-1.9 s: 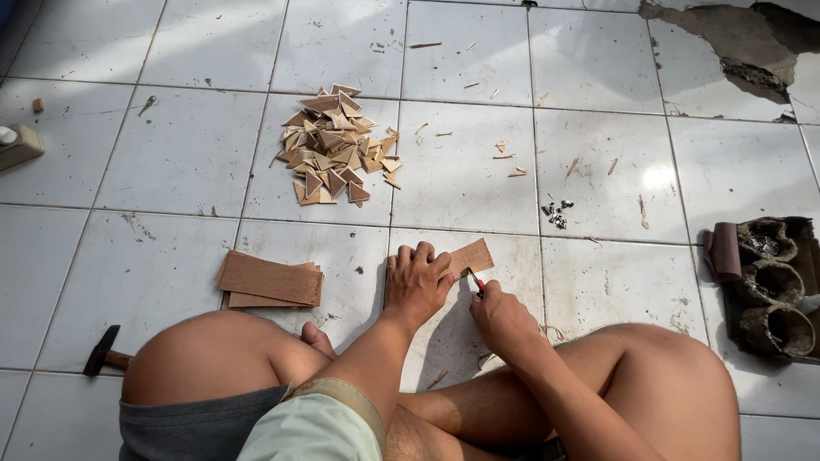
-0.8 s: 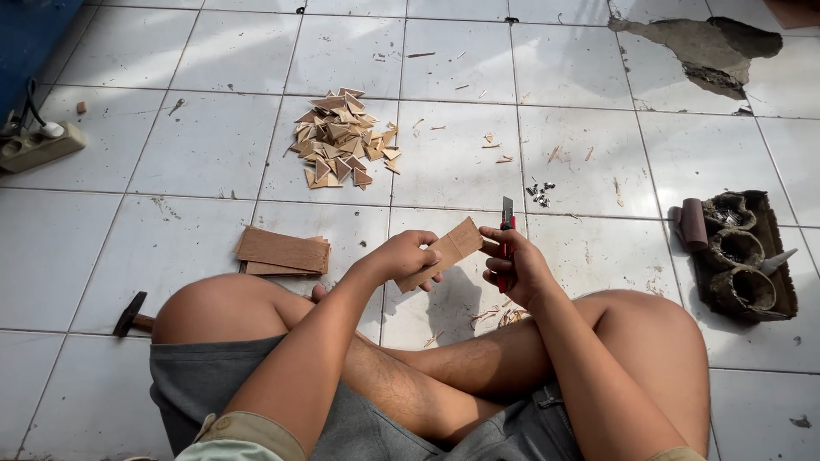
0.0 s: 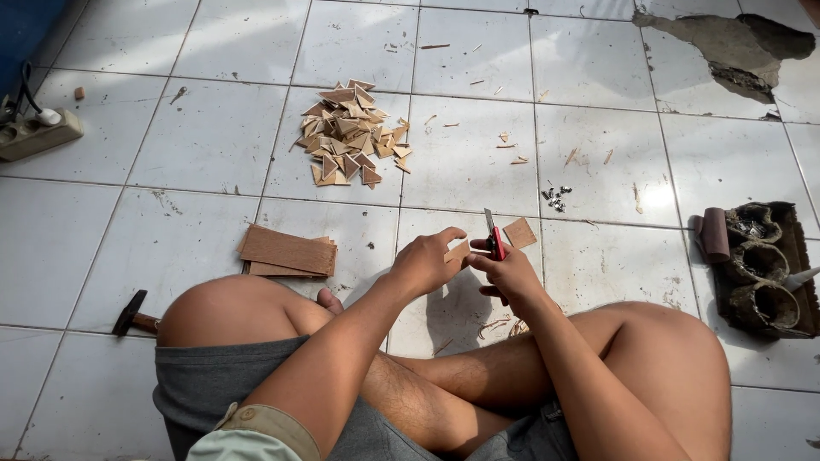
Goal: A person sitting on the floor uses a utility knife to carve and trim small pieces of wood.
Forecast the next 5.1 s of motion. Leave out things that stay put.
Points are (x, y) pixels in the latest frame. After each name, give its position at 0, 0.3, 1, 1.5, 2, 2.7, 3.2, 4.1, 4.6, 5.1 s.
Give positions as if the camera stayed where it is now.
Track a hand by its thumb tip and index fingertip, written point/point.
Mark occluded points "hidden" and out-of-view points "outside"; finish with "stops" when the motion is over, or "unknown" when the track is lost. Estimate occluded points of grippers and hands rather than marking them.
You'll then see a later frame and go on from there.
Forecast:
red utility knife: (495, 241) (524, 234) (467, 251) (477, 288) (503, 245) (551, 230) (497, 235) (480, 245) (470, 245) (479, 284)
thin plywood strip workpiece: (448, 256) (453, 252) (457, 247) (458, 255) (468, 259) (448, 237) (452, 245) (455, 242) (458, 242) (457, 250)
left hand: (450, 261)/(460, 237) (440, 261)/(439, 223) (449, 261)/(448, 260) (449, 264)/(449, 264) (473, 258)/(475, 256) (443, 240)/(447, 233) (443, 248)/(448, 239) (447, 253)/(443, 243) (454, 252)/(446, 248) (451, 258)/(445, 252)
right hand: (468, 260)/(477, 247) (499, 243)/(508, 236) (466, 260)/(479, 272) (478, 298)/(492, 309) (488, 263)/(499, 264) (530, 236)/(546, 226) (488, 238)/(489, 244) (479, 251)/(484, 265) (468, 256)/(477, 267) (476, 294)/(485, 306)

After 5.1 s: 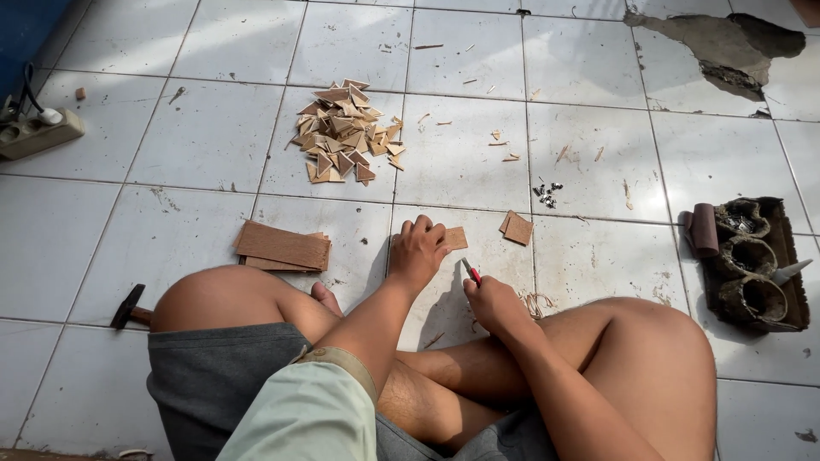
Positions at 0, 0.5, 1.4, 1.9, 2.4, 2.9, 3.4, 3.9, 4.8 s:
red utility knife: (473, 273) (488, 249) (496, 235) (464, 221) (464, 221) (478, 269) (492, 242) (470, 233) (466, 232)
thin plywood strip workpiece: (451, 239) (460, 260) (453, 244) (459, 215) (461, 218) (455, 228) (450, 234) (463, 225) (462, 223)
left hand: (446, 247)/(439, 241) (470, 263)/(464, 261) (449, 242)/(437, 210) (453, 225)/(451, 227) (452, 226)/(447, 226) (447, 234)/(445, 235) (437, 237)/(445, 220) (454, 237)/(450, 236) (451, 233)/(446, 233)
right hand: (470, 282)/(479, 295) (480, 274)/(485, 278) (487, 248)/(493, 253) (465, 228)/(471, 242) (464, 227)/(475, 246) (479, 275)/(491, 293) (489, 248)/(489, 266) (471, 238)/(476, 253) (467, 237)/(477, 255)

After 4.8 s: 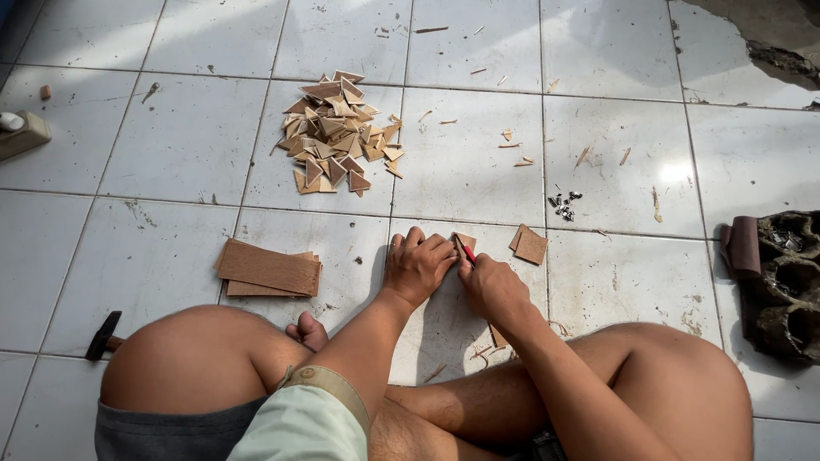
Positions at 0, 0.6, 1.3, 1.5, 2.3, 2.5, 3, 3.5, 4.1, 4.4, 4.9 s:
red utility knife: (468, 254) (510, 276) (486, 268) (481, 266) (487, 258) (476, 274) (461, 285) stops
thin plywood strip workpiece: (463, 245) (459, 266) (455, 287) (454, 285) (455, 281) (435, 274) (426, 277) (423, 278) stops
left hand: (451, 255)/(445, 256) (453, 256)/(452, 254) (451, 293)/(449, 289) (445, 289)/(447, 289) (452, 280)/(449, 290) (433, 273)/(439, 285) (418, 268)/(428, 283) (421, 270)/(425, 281) (426, 275)/(425, 286) stops
right hand: (468, 260)/(479, 277) (491, 290)/(504, 296) (467, 296)/(472, 296) (462, 293)/(466, 292) (466, 279)/(469, 281) (465, 284)/(472, 291) (453, 302)/(461, 297) stops

